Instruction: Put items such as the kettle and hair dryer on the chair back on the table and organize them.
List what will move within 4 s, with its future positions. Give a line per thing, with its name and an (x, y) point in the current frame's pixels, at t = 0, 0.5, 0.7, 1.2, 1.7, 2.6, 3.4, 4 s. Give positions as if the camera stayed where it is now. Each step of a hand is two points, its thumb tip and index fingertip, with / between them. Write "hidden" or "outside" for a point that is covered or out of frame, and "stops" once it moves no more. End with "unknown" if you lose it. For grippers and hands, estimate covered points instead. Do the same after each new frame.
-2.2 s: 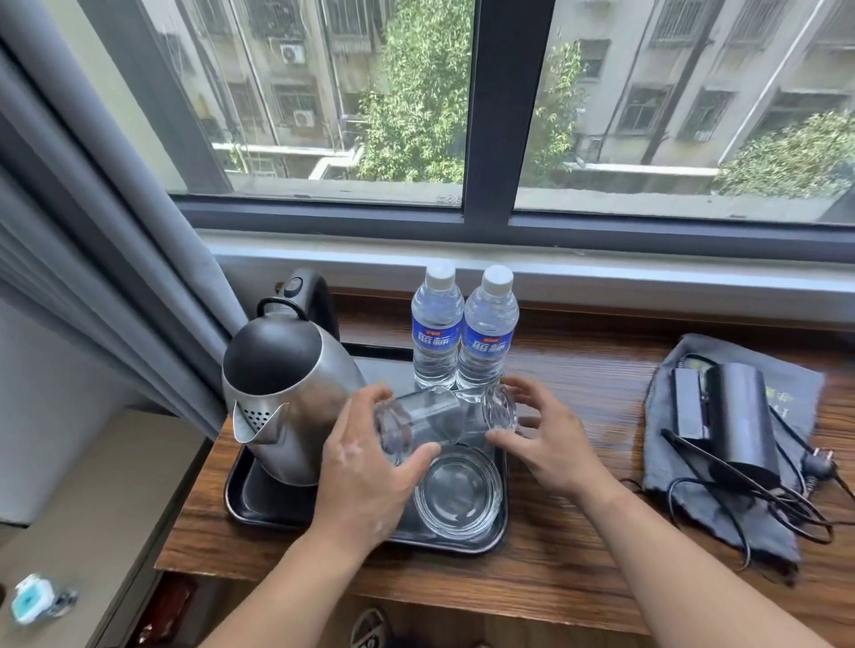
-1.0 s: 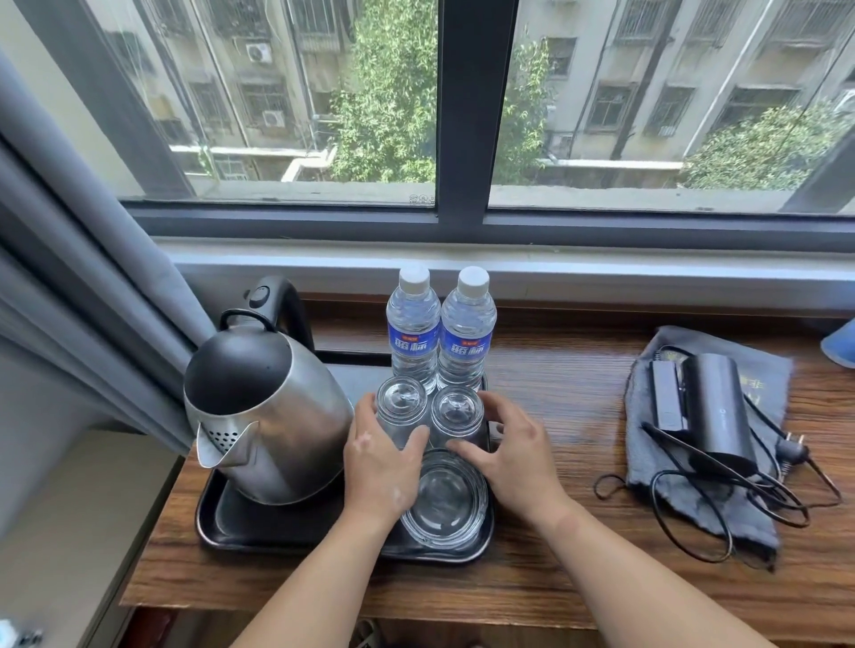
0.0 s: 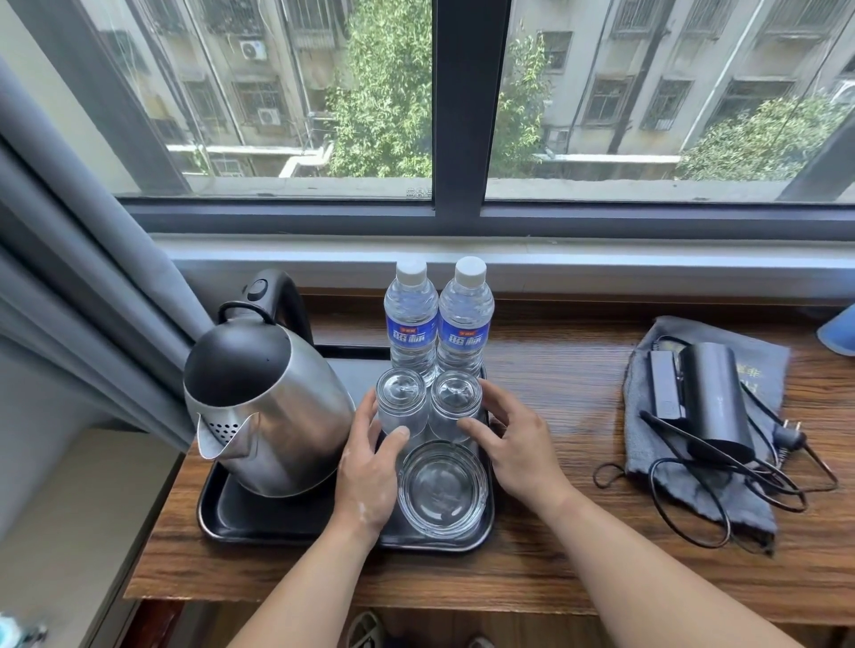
clear drinking glass: (402, 402) (401, 401) (401, 402) (386, 381) stops
clear drinking glass: (456, 404) (455, 404) (455, 405) (437, 384) stops
black serving tray: (347, 452) (347, 452) (347, 452) (347, 452) (347, 452) (348, 455) (333, 420) (328, 395)
left hand: (404, 430)/(383, 386) (408, 434)/(383, 383) (418, 439)/(379, 389) (421, 525)/(389, 456) (424, 543)/(401, 467) (266, 558)/(215, 468) (246, 516)/(204, 430) (242, 483)/(203, 404)
right hand: (457, 421)/(470, 381) (459, 426)/(472, 385) (457, 426)/(472, 386) (478, 496)/(486, 436) (465, 538)/(475, 460) (432, 574)/(486, 458) (408, 506)/(455, 421) (386, 478)/(440, 397)

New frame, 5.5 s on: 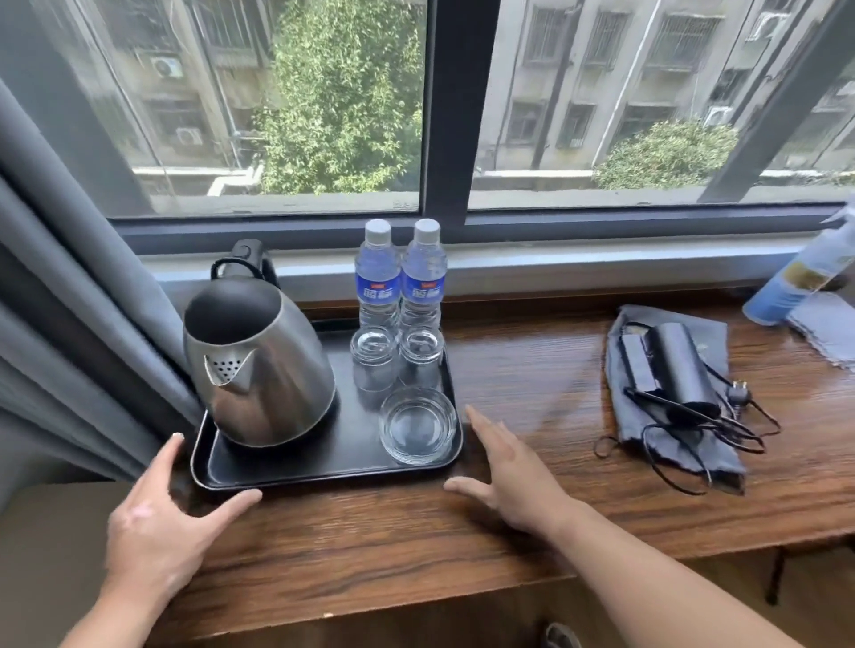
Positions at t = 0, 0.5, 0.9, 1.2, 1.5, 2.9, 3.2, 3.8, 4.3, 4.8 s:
black hair dryer with cord: (672, 370) (672, 370) (678, 366) (659, 368) (662, 373) (540, 376) (552, 370) (552, 370) (552, 370) (533, 378)
gray drawstring hair dryer bag: (672, 398) (672, 398) (672, 398) (672, 398) (672, 398) (669, 381) (656, 392) (721, 392) (743, 395) (743, 395)
left hand: (265, 497)/(193, 437) (647, 432)/(553, 388) (762, 382)/(665, 329) (723, 388)/(645, 330) (726, 396)/(653, 331) (569, 409)/(501, 354) (643, 407)/(604, 361) (646, 465)/(607, 429) (597, 393)/(553, 369) (554, 393)/(494, 357)
right hand: (443, 480)/(465, 400) (688, 434)/(661, 359) (745, 401)/(740, 357) (723, 408)/(719, 374) (730, 411)/(722, 381) (610, 399)/(604, 366) (641, 392)/(619, 366) (717, 403)/(695, 362) (668, 409)/(689, 396) (618, 426)/(612, 411)

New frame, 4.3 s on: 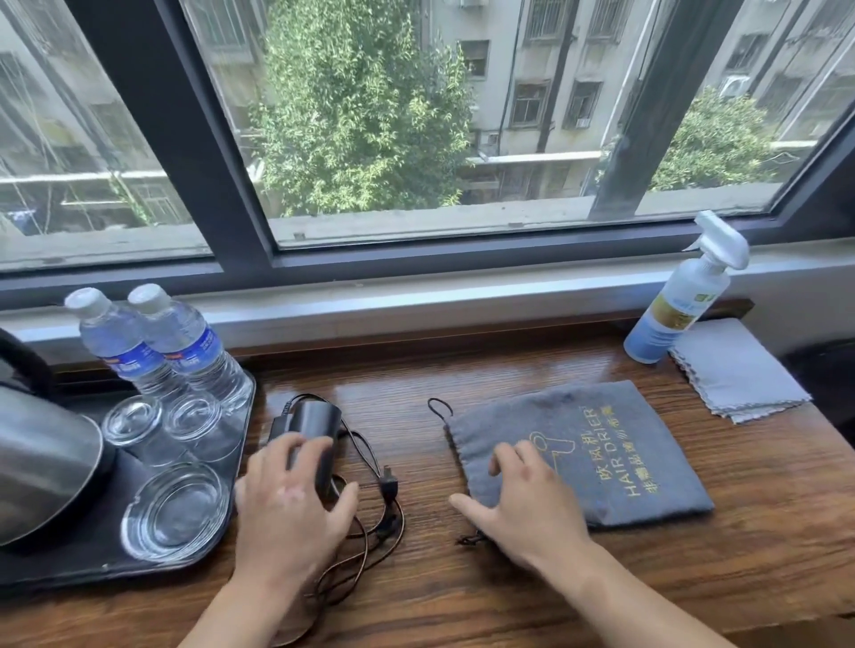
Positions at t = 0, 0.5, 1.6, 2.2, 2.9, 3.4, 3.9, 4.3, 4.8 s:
black hair dryer with cord: (306, 448) (307, 457) (363, 475) (366, 473) (353, 481) (370, 490) (424, 484) (429, 478) (457, 461)
left hand: (357, 483)/(329, 446) (337, 472)/(291, 423) (398, 555)/(357, 425) (388, 551)/(354, 428) (360, 544)/(349, 427) (357, 566)/(381, 435) (404, 554)/(433, 437) (407, 540)/(437, 429) (426, 520)/(459, 417)
right hand: (452, 496)/(491, 475) (384, 521)/(406, 492) (422, 509)/(413, 502) (382, 527)/(380, 517) (459, 503)/(490, 480) (496, 465)/(491, 458) (518, 446)/(522, 442) (501, 455)/(503, 447) (514, 450)/(519, 432)

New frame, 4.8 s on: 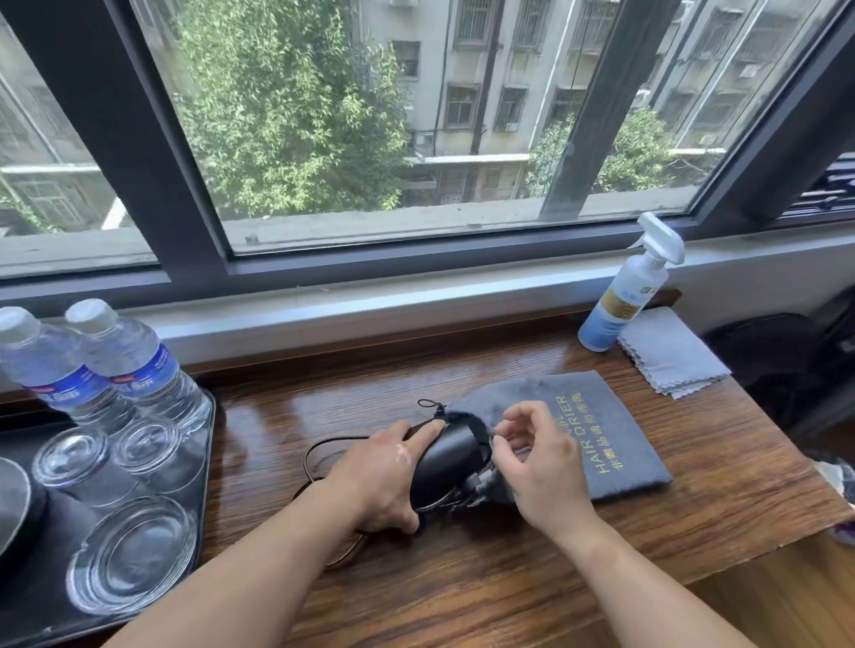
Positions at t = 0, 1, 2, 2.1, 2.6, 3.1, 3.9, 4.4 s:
black hair dryer with cord: (444, 461) (421, 470) (436, 470) (437, 467) (439, 465) (437, 469) (421, 472) (409, 475)
gray drawstring hair dryer bag: (554, 436) (545, 446) (547, 438) (550, 437) (551, 436) (509, 392) (495, 400) (423, 387)
left hand: (416, 523)/(439, 417) (398, 548)/(386, 432) (428, 524)/(412, 445) (455, 519)/(416, 437) (452, 497)/(418, 426) (425, 492)/(413, 469) (392, 422)/(408, 419) (375, 469)/(385, 468)
right hand: (497, 444)/(503, 427) (457, 489)/(470, 462) (474, 482)/(476, 460) (472, 491)/(481, 469) (524, 489)/(542, 472) (482, 457)/(489, 418) (412, 511)/(441, 493) (436, 471)/(452, 468)

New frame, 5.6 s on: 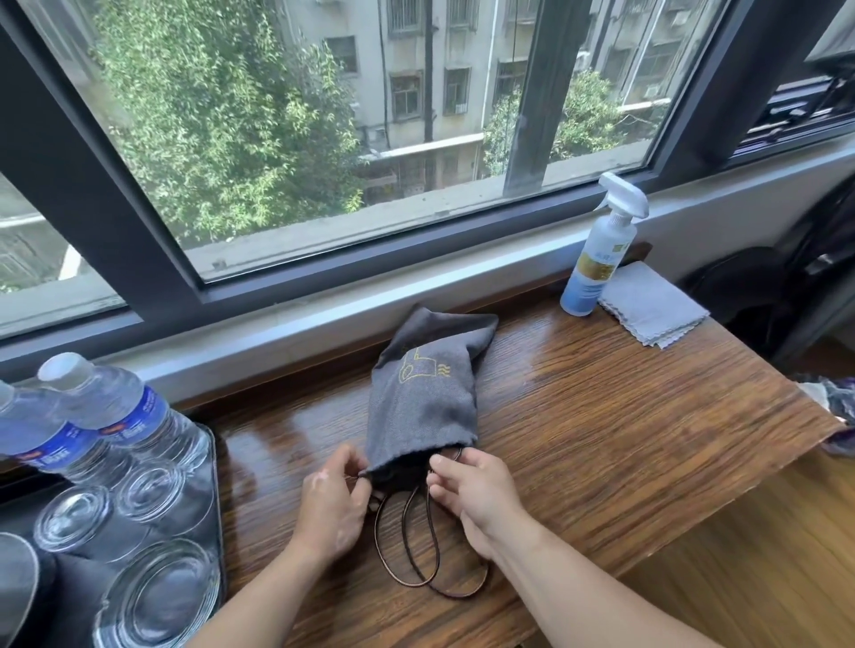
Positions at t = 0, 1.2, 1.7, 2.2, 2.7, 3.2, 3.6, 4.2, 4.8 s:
black hair dryer with cord: (412, 472) (417, 475) (418, 475) (432, 443) (452, 449) (437, 455) (449, 439) (451, 428) (456, 422)
gray drawstring hair dryer bag: (427, 387) (424, 382) (424, 382) (424, 382) (424, 382) (424, 382) (424, 382) (424, 382) (456, 355)
left hand: (357, 484)/(363, 477) (403, 553)/(392, 532) (400, 543)/(390, 512) (392, 476)/(384, 469) (424, 476)/(424, 457) (421, 504)/(434, 517) (418, 475)/(429, 475) (421, 470)/(417, 473) (404, 423)/(415, 411)
right hand: (428, 463)/(433, 460) (434, 547)/(460, 537) (434, 543)/(431, 524) (421, 481)/(418, 478) (434, 458)/(422, 468) (438, 448)/(435, 460) (461, 465)/(452, 481) (430, 491)/(454, 425) (443, 464)/(462, 442)

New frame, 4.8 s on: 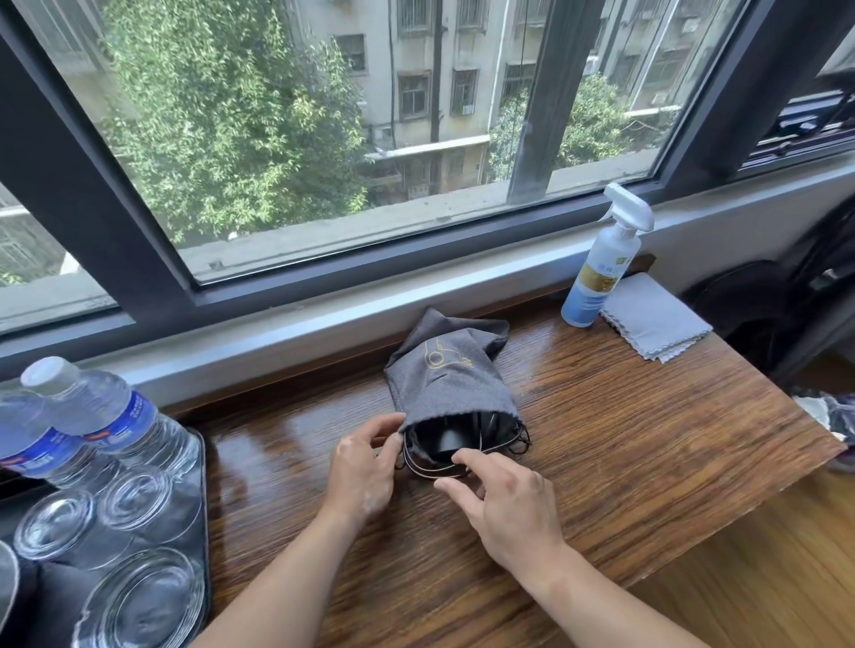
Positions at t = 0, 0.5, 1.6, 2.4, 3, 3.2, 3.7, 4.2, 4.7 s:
gray drawstring hair dryer bag: (450, 377) (453, 384) (442, 392) (446, 400) (444, 392) (445, 391) (444, 390) (444, 391) (446, 398)
left hand: (399, 434)/(410, 422) (400, 462)/(403, 471) (395, 485)/(402, 478) (374, 500)/(378, 510) (321, 473)/(323, 492) (312, 484)/(313, 503) (421, 488)/(405, 462) (398, 470)/(400, 485) (405, 471)/(389, 499)
right hand: (436, 480)/(457, 456) (444, 451)/(463, 447) (479, 412)/(484, 403) (532, 447)/(525, 448) (600, 436)/(598, 434) (614, 431)/(613, 429) (502, 478)/(502, 444) (514, 453)/(507, 452) (516, 452)/(550, 472)

